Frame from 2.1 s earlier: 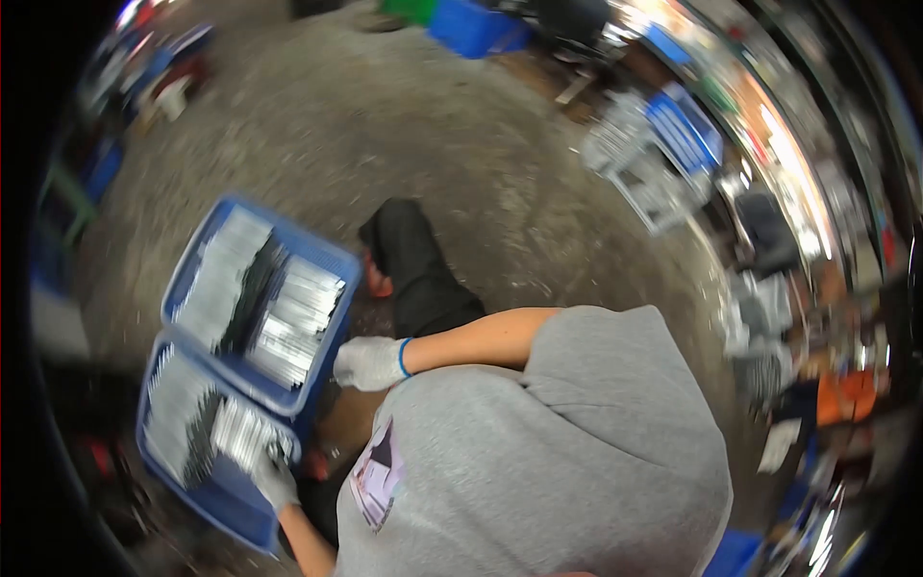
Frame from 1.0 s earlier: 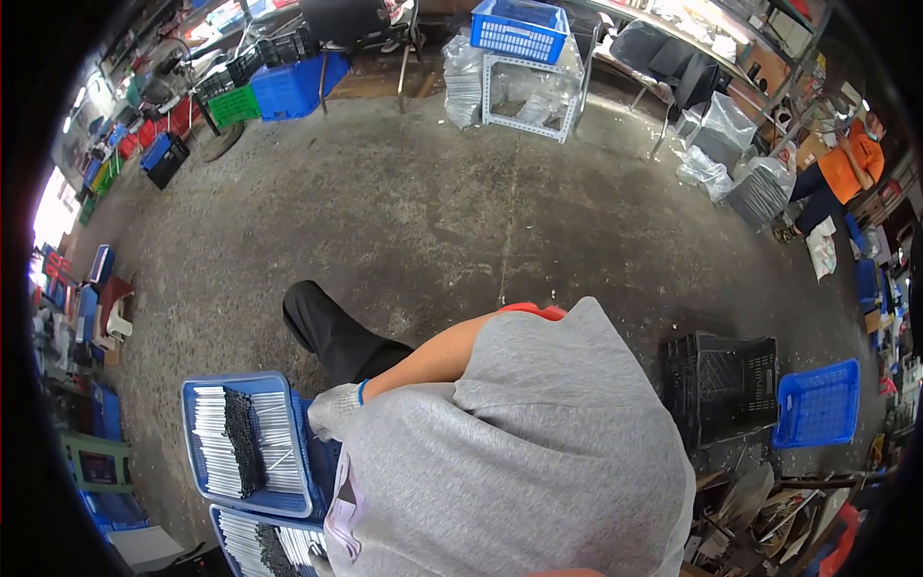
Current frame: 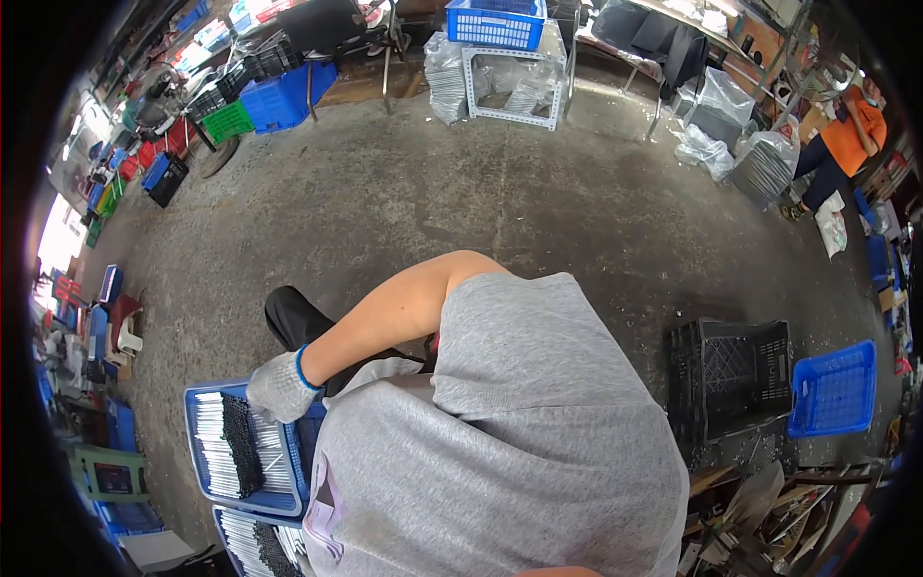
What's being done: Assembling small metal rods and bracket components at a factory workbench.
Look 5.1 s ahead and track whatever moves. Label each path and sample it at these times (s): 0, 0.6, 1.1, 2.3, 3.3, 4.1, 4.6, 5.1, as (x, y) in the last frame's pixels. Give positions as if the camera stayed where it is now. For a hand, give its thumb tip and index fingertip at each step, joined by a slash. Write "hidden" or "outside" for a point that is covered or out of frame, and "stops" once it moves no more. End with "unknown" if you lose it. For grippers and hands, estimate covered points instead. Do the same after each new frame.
bunch of silver metal tubes: hidden hidden hidden hidden hidden (309, 557) (307, 544) (307, 533)
left hand: (319, 524)/(302, 522) (316, 535)/(299, 534) (322, 550)/(305, 549) (321, 567)/(304, 567) (319, 568)/(300, 567) (303, 546)/(294, 549) (310, 541)/(296, 539) (313, 536)/(296, 523)
right hand: (277, 421)/(276, 416) (283, 423)/(284, 415) (286, 433)/(287, 424) (289, 438)/(288, 427) (290, 438)/(290, 432) (298, 446)/(301, 439) (287, 461)/(291, 462) (290, 488)/(287, 490)

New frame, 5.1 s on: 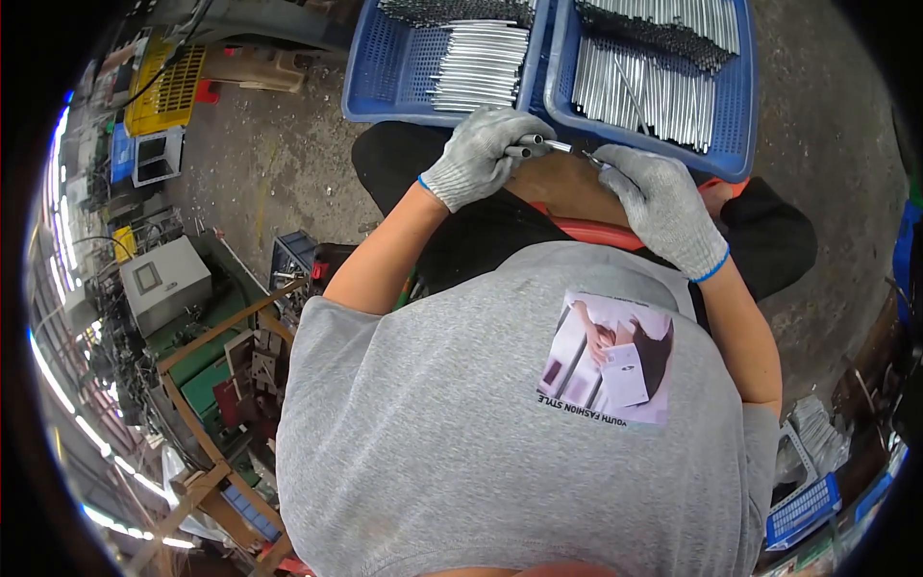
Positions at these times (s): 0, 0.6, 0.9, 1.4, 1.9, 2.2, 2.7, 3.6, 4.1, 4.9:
small deburring tool with blue handle: (600, 164) (597, 177) (593, 176) (591, 179) (579, 178) (577, 168) (561, 169) hidden hidden hidden
bunch of silver metal tubes: (522, 144) (530, 169) (528, 167) (528, 170) (519, 168) (516, 161) (504, 159) (479, 73) (462, 71) (470, 71)
left hand: (516, 149)/(544, 134) (535, 174)/(558, 155) (537, 173)/(556, 151) (544, 179)/(556, 150) (543, 182)/(547, 149) (537, 173)/(541, 143) (524, 169)/(528, 141) (486, 70)/(484, 59) (472, 70)/(470, 60) (475, 74)/(472, 53)
right hand: (610, 176)/(605, 156) (605, 188)/(599, 171) (602, 186)/(595, 175) (598, 189)/(591, 178) (585, 188)/(577, 177) (581, 173)/(575, 163) (565, 174)/(560, 166) (836, 289)/(826, 275) (792, 213)/(790, 199) (656, 183)/(660, 169)

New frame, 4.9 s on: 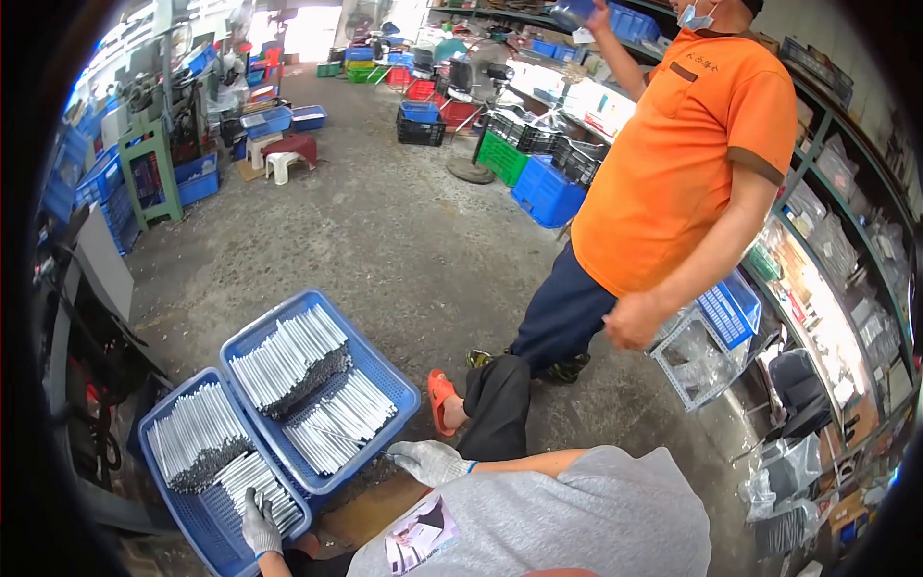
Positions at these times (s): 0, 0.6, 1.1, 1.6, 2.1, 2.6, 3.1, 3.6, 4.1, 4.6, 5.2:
bunch of silver metal tubes: (260, 503) (260, 501) (253, 500) (272, 492) (321, 503) (325, 509) (322, 510) (330, 511) (340, 521) stops
left hand: (264, 503)/(248, 490) (264, 500)/(251, 490) (252, 495)/(249, 491) (284, 484)/(276, 479) (326, 503)/(321, 486) (328, 515)/(327, 501) (327, 512)/(325, 501) (331, 507)/(324, 495) (343, 518)/(340, 502) stops
right hand: (395, 461)/(389, 452) (387, 481)/(382, 474) (358, 494)/(354, 488) (346, 463)/(341, 458) (359, 476)/(344, 474) (373, 496)/(363, 495) (371, 498)/(363, 495) (372, 483)/(357, 480) stops

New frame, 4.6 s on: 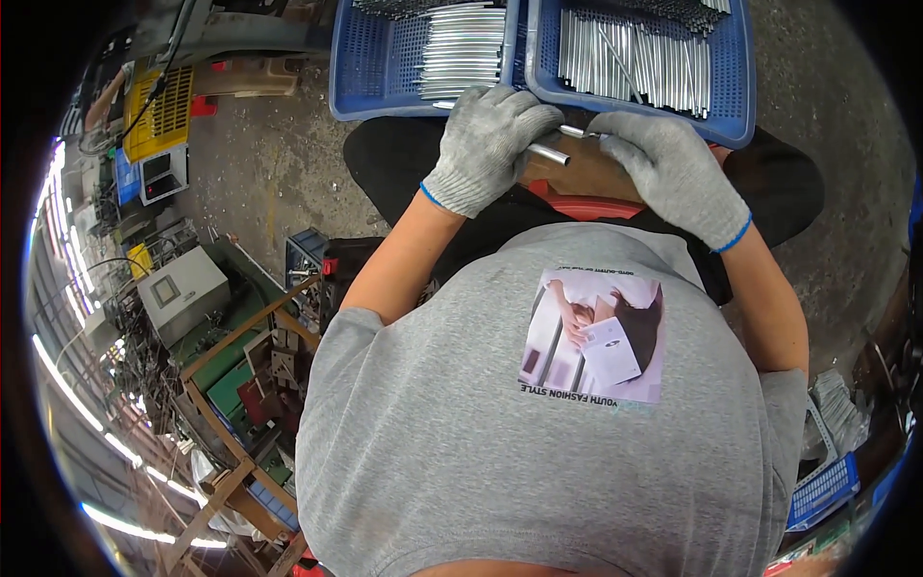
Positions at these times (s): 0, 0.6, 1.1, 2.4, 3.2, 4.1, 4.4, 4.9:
small deburring tool with blue handle: (600, 137) (595, 134) (592, 138) (593, 129) (583, 143) (580, 145) (583, 131) (573, 119)
bunch of silver metal tubes: (531, 140) (526, 142) (523, 144) (511, 111) (522, 124) (523, 128) (520, 125) (498, 103)
left hand: (529, 138)/(554, 117) (528, 140)/(550, 119) (519, 141)/(546, 121) (529, 115)/(532, 100) (546, 135)/(547, 118) (545, 138)/(549, 121) (539, 134)/(545, 119) (512, 107)/(512, 94)
right hand: (610, 147)/(599, 130) (605, 141)/(596, 127) (594, 143)/(584, 130) (605, 137)/(599, 122) (592, 151)/(585, 139) (585, 148)/(580, 141) (589, 136)/(584, 126) (577, 128)/(568, 115)

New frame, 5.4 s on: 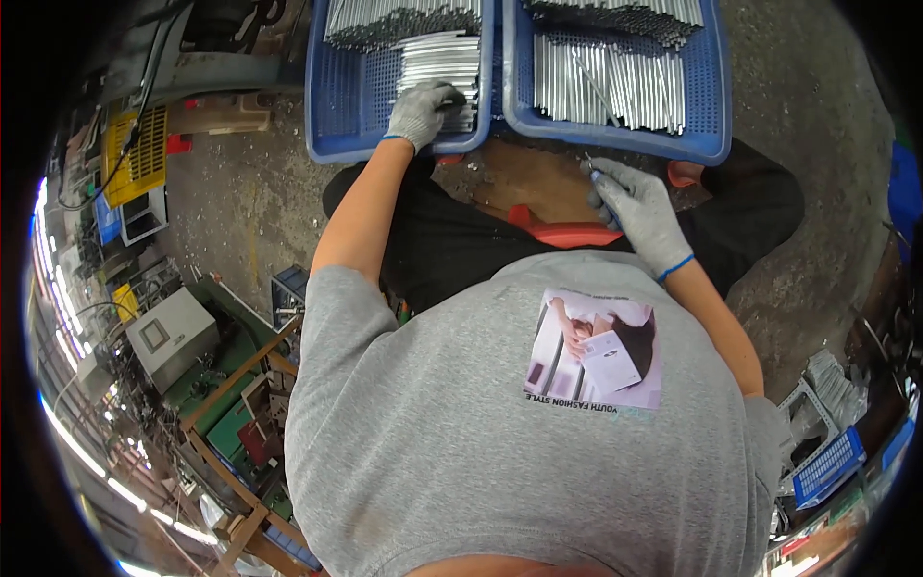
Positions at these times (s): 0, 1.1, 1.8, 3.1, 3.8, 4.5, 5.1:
small deburring tool with blue handle: (597, 177) (632, 194) hidden (606, 200) (610, 197) (604, 203) (589, 201)
bunch of silver metal tubes: hidden (600, 107) (602, 119) (541, 179) (547, 191) (541, 198) (528, 197)
left hand: (454, 105)/(459, 95) (578, 98)/(587, 90) (621, 121)/(630, 122) (548, 196)/(542, 183) (540, 203)/(543, 183) (528, 202)/(544, 185) (517, 197)/(536, 181)
right hand: (597, 180)/(586, 172) (631, 202)/(630, 186) (580, 216)/(569, 209) (633, 215)/(619, 195) (619, 207)/(611, 186) (613, 209)/(605, 193) (606, 214)/(597, 197)

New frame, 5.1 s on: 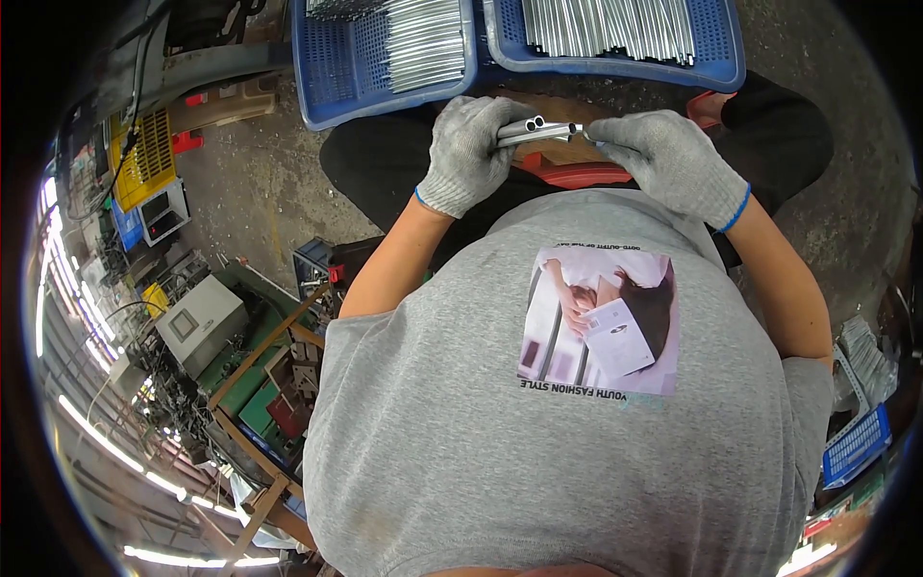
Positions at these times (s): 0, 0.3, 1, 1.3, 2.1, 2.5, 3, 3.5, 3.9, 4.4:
small deburring tool with blue handle: (591, 133) (592, 100) (590, 119) (583, 108) (575, 113) (582, 118) (585, 114) (584, 111) (566, 105) (580, 113)
bunch of silver metal tubes: (522, 133) (485, 102) (432, 62) (457, 65) (510, 101) (512, 117) (509, 119) (508, 122) (487, 109) (441, 52)
left hand: (511, 135)/(529, 115) (471, 108)/(479, 86) (429, 68)/(426, 57) (463, 75)/(462, 58) (489, 107)/(512, 86) (503, 119)/(522, 97) (499, 119)/(521, 99) (501, 122)/(518, 103) (481, 106)/(488, 88) (439, 58)/(427, 52)
right hand: (611, 145)/(600, 128) (608, 115)/(597, 98) (600, 126)/(591, 109) (594, 119)/(588, 97) (588, 131)/(581, 112) (595, 127)/(588, 112) (593, 122)/(586, 108) (588, 119)/(581, 107) (580, 113)/(567, 100) (587, 123)/(579, 108)

